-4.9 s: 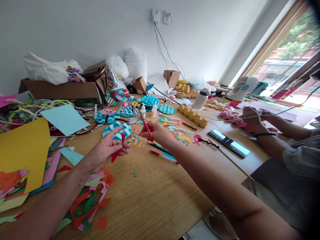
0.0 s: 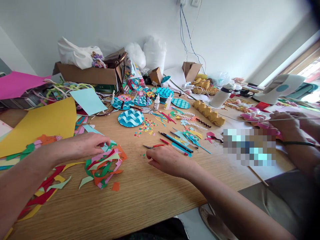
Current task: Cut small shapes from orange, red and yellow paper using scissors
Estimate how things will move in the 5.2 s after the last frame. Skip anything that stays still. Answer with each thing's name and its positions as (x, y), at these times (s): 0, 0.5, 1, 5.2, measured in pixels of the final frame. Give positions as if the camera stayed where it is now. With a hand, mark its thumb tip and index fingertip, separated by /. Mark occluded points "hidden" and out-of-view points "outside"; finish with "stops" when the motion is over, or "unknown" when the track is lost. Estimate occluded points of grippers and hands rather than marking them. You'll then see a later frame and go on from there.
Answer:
right hand: (151, 162)/(151, 162) (158, 156)/(159, 160) (163, 158)/(157, 152) (172, 126)/(168, 125)

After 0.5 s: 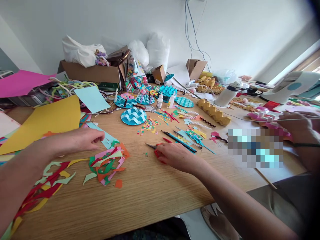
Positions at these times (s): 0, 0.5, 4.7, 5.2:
right hand: (160, 156)/(161, 159) (166, 157)/(159, 152) (175, 125)/(171, 124) (174, 120)/(170, 119)

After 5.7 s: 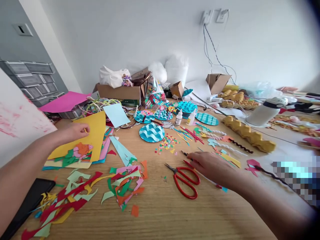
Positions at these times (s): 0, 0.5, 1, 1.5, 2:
large yellow paper sheet: (87, 133) (87, 133) (86, 130) (86, 131) (85, 119)
left hand: (90, 133)/(89, 129) (88, 135)/(90, 134) (89, 139)/(92, 140) (86, 143)/(93, 144) (85, 141)/(91, 141)
right hand: (190, 159)/(187, 162) (124, 160)/(118, 159) (103, 143)/(98, 141) (102, 136)/(97, 135) (102, 126)/(95, 125)

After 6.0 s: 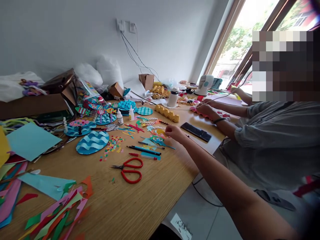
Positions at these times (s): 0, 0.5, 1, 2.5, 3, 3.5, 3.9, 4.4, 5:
red-handled scissors: (129, 169) (129, 169) (129, 169) (109, 149) (111, 150) (112, 151) (108, 161) (107, 166) (108, 165)
small yellow paper piece: (160, 131) (149, 133) (108, 150) (74, 139) (90, 146) (94, 147) (73, 140) (79, 142) (82, 143)
right hand: (163, 134)/(165, 134) (153, 135)/(155, 134) (112, 157)/(119, 153) (95, 151)/(102, 152) (95, 158)/(105, 152) (96, 157)/(107, 150) (93, 162)/(105, 165) (93, 166)/(108, 166) (94, 165)/(109, 166)

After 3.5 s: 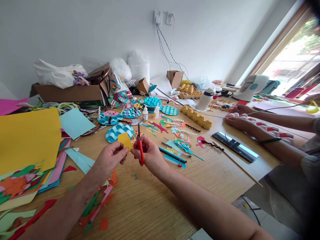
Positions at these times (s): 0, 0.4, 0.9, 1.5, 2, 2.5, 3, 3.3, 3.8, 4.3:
red-handled scissors: (141, 148) (136, 157) (135, 162) stops
small yellow paper piece: (125, 141) (109, 131) (113, 133) (115, 134) (115, 135) (116, 136) (116, 139) (119, 140) (119, 141) (122, 143)
left hand: (132, 148)/(127, 156) (118, 137)/(112, 140) (124, 139)/(118, 141) (126, 141)/(122, 142) (126, 141)/(122, 143) (123, 139)/(122, 140) (122, 140)/(121, 141) (125, 141)/(123, 145) (125, 142)/(124, 144) (128, 145)/(127, 145)
right hand: (127, 152)/(135, 146) (123, 156)/(132, 160) (123, 159)/(135, 162) (123, 158)/(136, 162) (123, 157)/(136, 162) (122, 155)/(137, 162) (122, 158)/(136, 163) (123, 157)/(134, 163) stops

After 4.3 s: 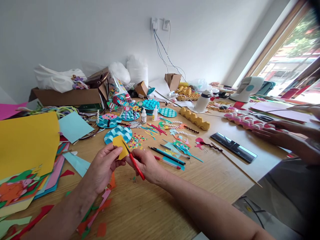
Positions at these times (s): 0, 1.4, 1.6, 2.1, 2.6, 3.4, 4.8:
red-handled scissors: (134, 163) (135, 164) (136, 163) (144, 144) (137, 130) (138, 126) (153, 124)
small yellow paper piece: (120, 146) (123, 151) (123, 152) (108, 142) (114, 147) (115, 148) (118, 150)
left hand: (126, 148)/(125, 148) (130, 153)/(129, 154) (129, 154)/(129, 154) (115, 142)/(113, 143) (120, 148)/(118, 146) (123, 150)/(120, 149) (125, 151)/(122, 151)
right hand: (121, 158)/(131, 165) (124, 158)/(132, 166) (124, 159)/(131, 166) (134, 146)/(142, 146) (138, 134)/(137, 130) (138, 130)/(138, 127) (151, 128)/(152, 124)

